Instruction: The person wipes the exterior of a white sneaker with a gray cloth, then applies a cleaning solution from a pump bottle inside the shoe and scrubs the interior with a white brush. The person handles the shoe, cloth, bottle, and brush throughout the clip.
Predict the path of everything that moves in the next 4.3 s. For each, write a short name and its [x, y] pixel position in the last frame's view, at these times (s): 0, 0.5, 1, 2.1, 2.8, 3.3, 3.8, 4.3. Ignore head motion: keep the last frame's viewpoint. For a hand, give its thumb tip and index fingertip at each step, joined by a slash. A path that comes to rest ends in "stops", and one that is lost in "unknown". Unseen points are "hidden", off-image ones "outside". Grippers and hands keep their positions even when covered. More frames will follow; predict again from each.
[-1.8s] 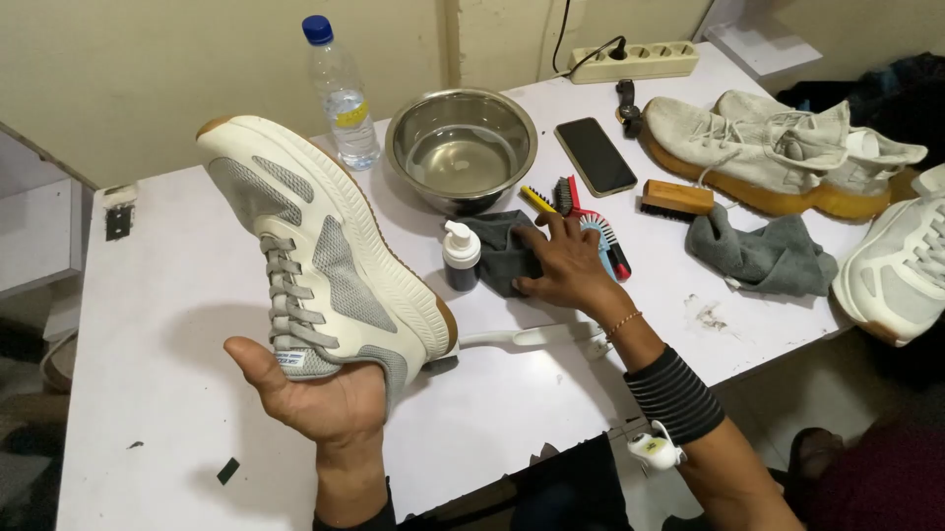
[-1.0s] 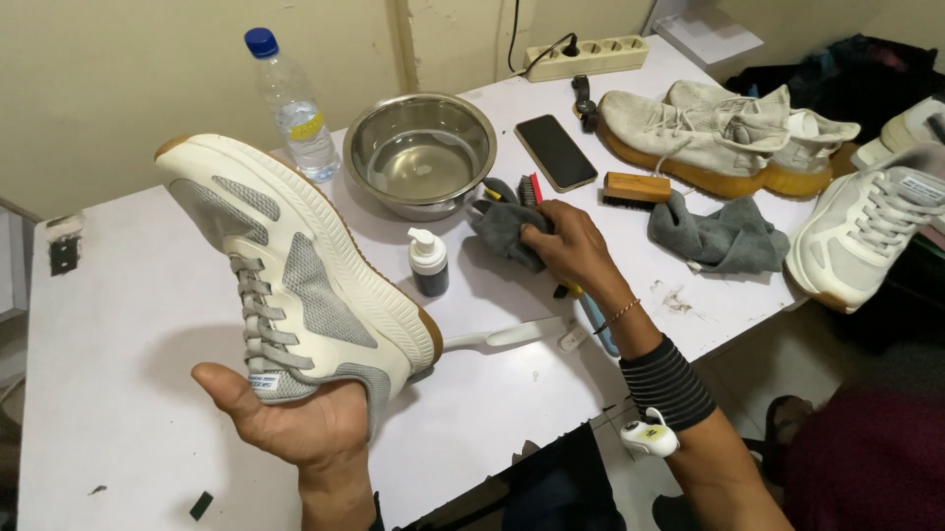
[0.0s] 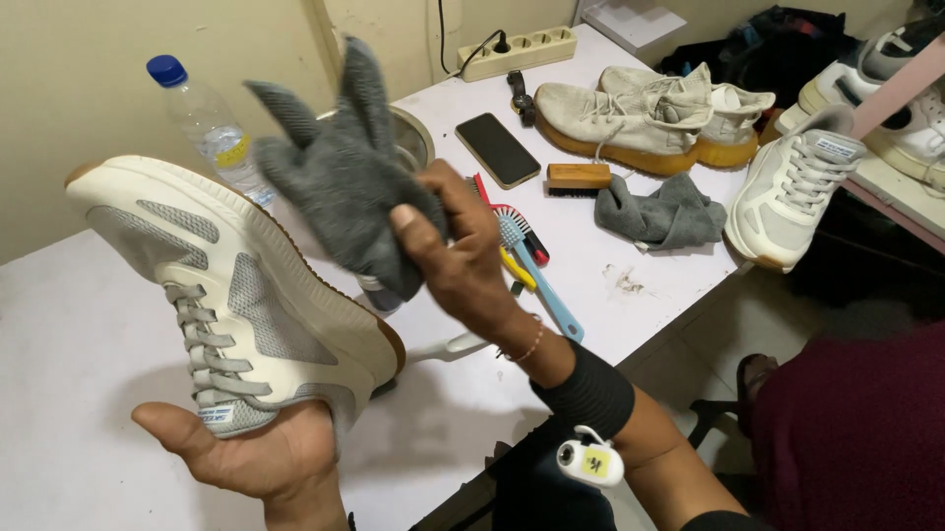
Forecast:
white and gray mesh sneaker: [244, 295] [219, 406] [219, 407] [173, 232] [208, 338] [185, 289] [214, 302] [228, 303]
dark gray cloth: [343, 177] [168, 272] [138, 270] [172, 319] [183, 240] [240, 289] [324, 190] [252, 224]
left hand: [142, 411]/[179, 275] [131, 430]/[197, 383] [122, 430]/[163, 300] [123, 414]/[149, 282] [114, 410]/[140, 301] [114, 398]/[167, 293] [104, 400]/[151, 311] [132, 388]/[187, 289]
right hand: [405, 210]/[406, 209] [193, 382]/[225, 286] [167, 355]/[146, 249] [218, 366]/[194, 299] [221, 277]/[222, 207] [268, 318]/[243, 294] [337, 204]/[316, 199] [238, 244]/[258, 208]

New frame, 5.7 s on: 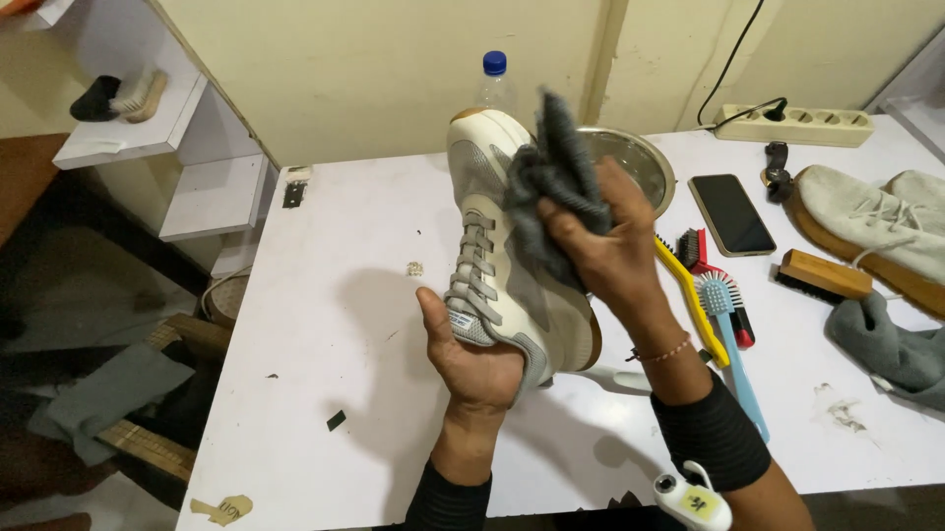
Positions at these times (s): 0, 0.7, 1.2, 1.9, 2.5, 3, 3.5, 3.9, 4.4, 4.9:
white and gray mesh sneaker: [505, 251] [476, 240] [490, 256] [467, 257] [480, 290] [528, 295] [500, 278] [489, 225] [470, 247] [386, 253]
dark gray cloth: [555, 192] [532, 276] [542, 212] [559, 257] [548, 226] [593, 204] [559, 232] [531, 273] [535, 354] [523, 339]
left hand: [410, 291]/[468, 283] [402, 287]/[458, 237] [408, 283]/[471, 228] [376, 285]/[432, 230] [404, 301]/[482, 252] [513, 355]/[512, 291] [527, 333]/[528, 278] [471, 310]/[499, 270] [428, 294]/[446, 245] [345, 314]/[350, 245]
right hand: [542, 205]/[561, 190] [535, 287]/[530, 283] [519, 244]/[567, 177] [563, 245]/[565, 241] [556, 243]/[580, 219] [540, 224]/[573, 214] [535, 257]/[551, 268] [516, 319]/[538, 312] [545, 393]/[574, 375] [541, 387]/[524, 346]

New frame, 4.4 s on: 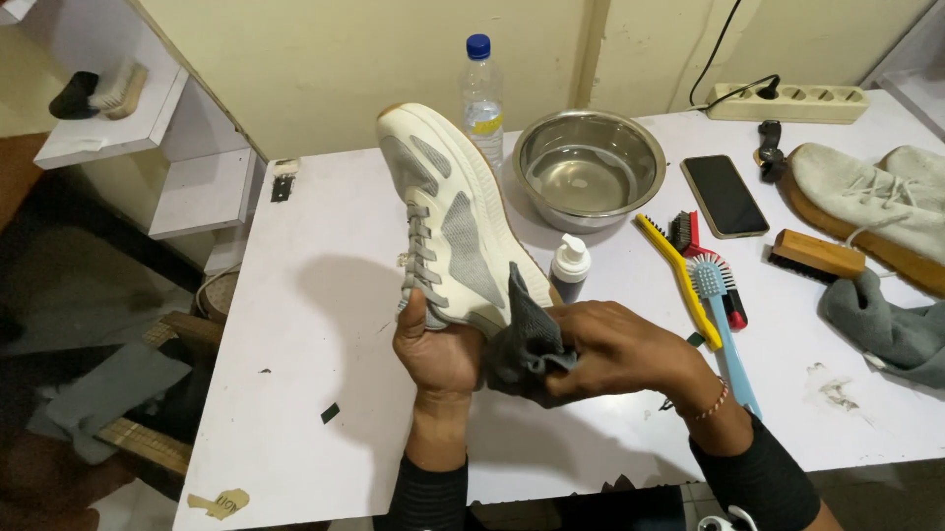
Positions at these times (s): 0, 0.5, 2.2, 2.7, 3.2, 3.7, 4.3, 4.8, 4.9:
white and gray mesh sneaker: [458, 236] [369, 244] [508, 265] [492, 172] [481, 203] [497, 299] [471, 264] [498, 268] [497, 277]
gray cloth with white tag: [883, 324] [883, 324] hidden [473, 322] [462, 388] [476, 184] [462, 272] [561, 152] [505, 144]
left hand: [416, 285]/[434, 234] [327, 307]/[332, 237] [444, 312]/[462, 253] [440, 316]/[477, 265] [413, 303]/[463, 270] [427, 304]/[481, 247] [411, 298]/[471, 245] [412, 300]/[472, 245] [426, 306]/[476, 253]
right hand: [536, 381]/[565, 363] [533, 376]/[516, 334] unknown

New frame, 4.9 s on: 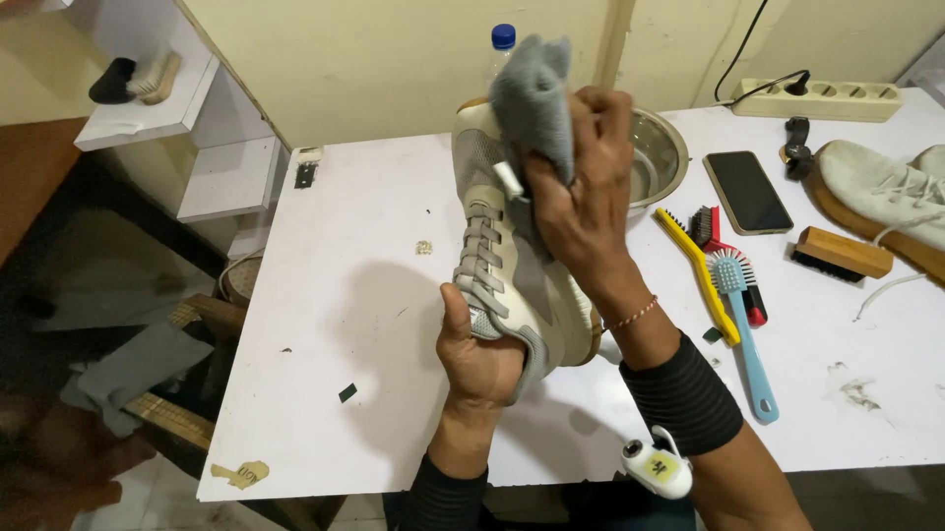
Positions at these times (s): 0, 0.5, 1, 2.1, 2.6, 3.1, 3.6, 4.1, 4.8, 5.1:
white and gray mesh sneaker: [514, 258] [462, 201] [446, 183] [440, 115] [441, 142] [441, 164] [478, 198] [480, 216] [466, 159] [463, 171]
gray cloth with white tag: [532, 111] [485, 147] [490, 197] [456, 158] [477, 214] [486, 254] [556, 110] [481, 101] [486, 208] [494, 239]
left hand: [444, 283]/[494, 235] [410, 238]/[453, 181] [386, 226]/[435, 174] [390, 201]/[445, 156] [368, 190]/[452, 157] [373, 207]/[436, 160] [386, 219]/[447, 177] [412, 213]/[468, 170] [400, 212]/[458, 173] [392, 212]/[452, 172]
right hand: [534, 149]/[548, 107] [490, 188]/[495, 153] [496, 208]/[503, 213] [461, 206]/[456, 161] [478, 259]/[477, 210] [496, 296]/[488, 252] [550, 129]/[551, 125] [482, 144]/[488, 111] [485, 254]/[491, 210] [506, 275]/[510, 257]

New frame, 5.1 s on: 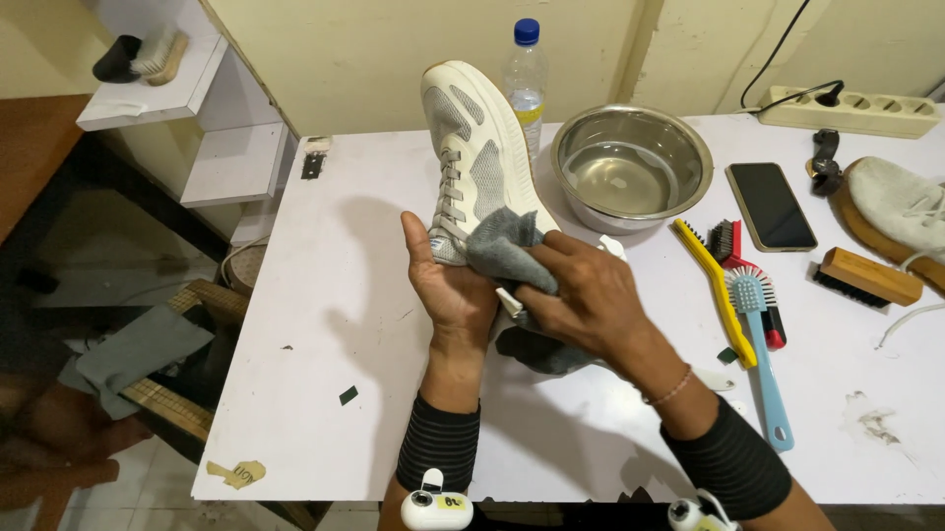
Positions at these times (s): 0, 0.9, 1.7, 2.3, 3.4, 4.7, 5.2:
white and gray mesh sneaker: [480, 177] [491, 237] [485, 167] [486, 195] [489, 203] [392, 237] [499, 257]
gray cloth with white tag: [509, 251] [490, 118] [491, 242] [555, 257] [559, 298] [511, 273] hidden
left hand: [404, 217]/[469, 177] [425, 219]/[484, 176] [408, 217]/[477, 183] [398, 223]/[463, 177] [396, 230]/[453, 186] [298, 279]/[349, 219] [385, 275]/[463, 226]
right hand: [520, 289]/[525, 269] [494, 169]/[508, 105] [493, 291]/[496, 237] [574, 281]/[562, 262] [577, 308]/[568, 303] [500, 254]/[517, 219] [534, 293]/[503, 231]

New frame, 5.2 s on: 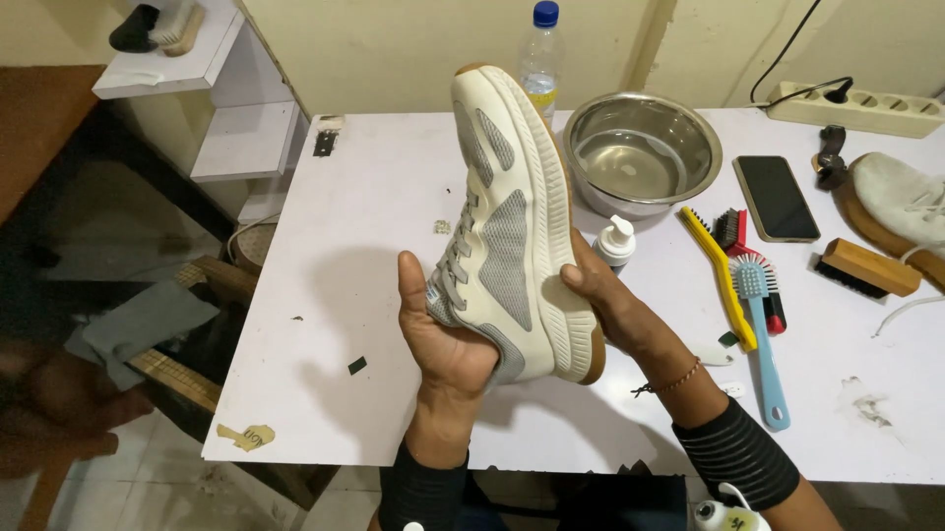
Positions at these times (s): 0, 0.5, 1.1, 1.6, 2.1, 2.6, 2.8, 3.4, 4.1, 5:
white and gray mesh sneaker: [517, 236] [557, 233] [560, 239] [577, 244] [555, 264] [531, 258] [537, 255] [545, 261] [551, 236] [477, 282]
left hand: [405, 250]/[482, 206] [451, 234]/[537, 202] [477, 261]/[535, 267] [527, 311]/[493, 277] [519, 300]/[527, 287] [511, 293]/[534, 285] [513, 288]/[535, 284] [512, 307]/[536, 306] [526, 312]/[510, 290] [464, 288]/[479, 262]
right hand: [552, 271]/[520, 212] [570, 240]/[551, 216] [588, 229]/[553, 223] [594, 234]/[559, 230] [589, 236]/[557, 241] [585, 243]/[556, 257] [588, 230]/[544, 246] [570, 231]/[533, 244] [571, 208]/[535, 222] [568, 253]/[576, 239]

